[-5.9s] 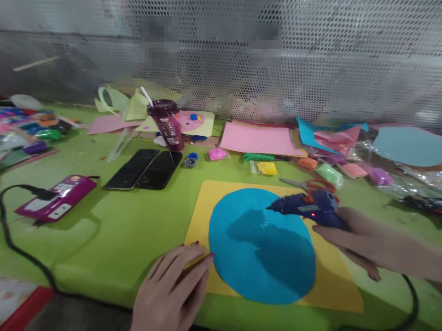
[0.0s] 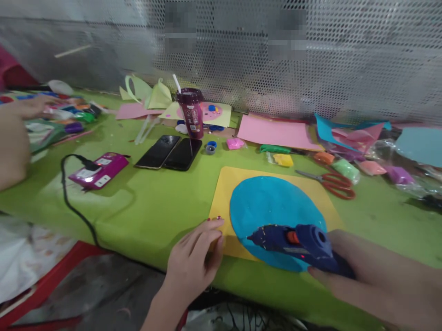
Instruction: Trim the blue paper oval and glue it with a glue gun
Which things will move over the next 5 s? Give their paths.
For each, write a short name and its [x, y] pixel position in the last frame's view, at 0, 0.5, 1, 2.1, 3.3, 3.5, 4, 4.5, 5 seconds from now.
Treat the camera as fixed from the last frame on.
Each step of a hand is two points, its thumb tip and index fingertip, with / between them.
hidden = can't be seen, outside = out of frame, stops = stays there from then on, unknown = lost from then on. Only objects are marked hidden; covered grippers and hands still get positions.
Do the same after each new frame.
dark blue glue gun: hidden [295, 241] [277, 210] hidden [286, 211] [286, 215] [291, 204] [297, 207] outside
blue paper oval: [275, 219] [275, 219] [275, 219] [275, 219] [275, 219] [275, 219] [275, 219] [281, 225] [293, 217]
left hand: [218, 239]/[222, 238] [220, 243]/[229, 235] [222, 244]/[234, 232] [222, 243]/[233, 233] [223, 242]/[234, 231] [224, 242]/[235, 232] [253, 261]/[254, 261] [263, 258]/[266, 261] [260, 242]/[269, 247]

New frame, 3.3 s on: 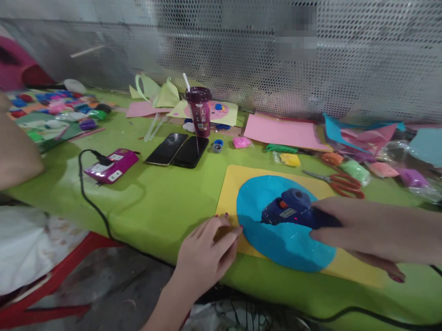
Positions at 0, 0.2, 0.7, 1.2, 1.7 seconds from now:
dark blue glue gun: [294, 210] [294, 214] [300, 203] [305, 206] outside
blue paper oval: [285, 226] [285, 226] [285, 226] [288, 224] [301, 217]
left hand: [230, 239]/[241, 229] [231, 239]/[241, 229] [260, 258]/[261, 258] [270, 256]/[273, 258] [268, 239]/[278, 243]
right hand: [310, 234]/[324, 242] [323, 236]/[351, 245] [325, 227]/[352, 233] [337, 226]/[358, 231] outside

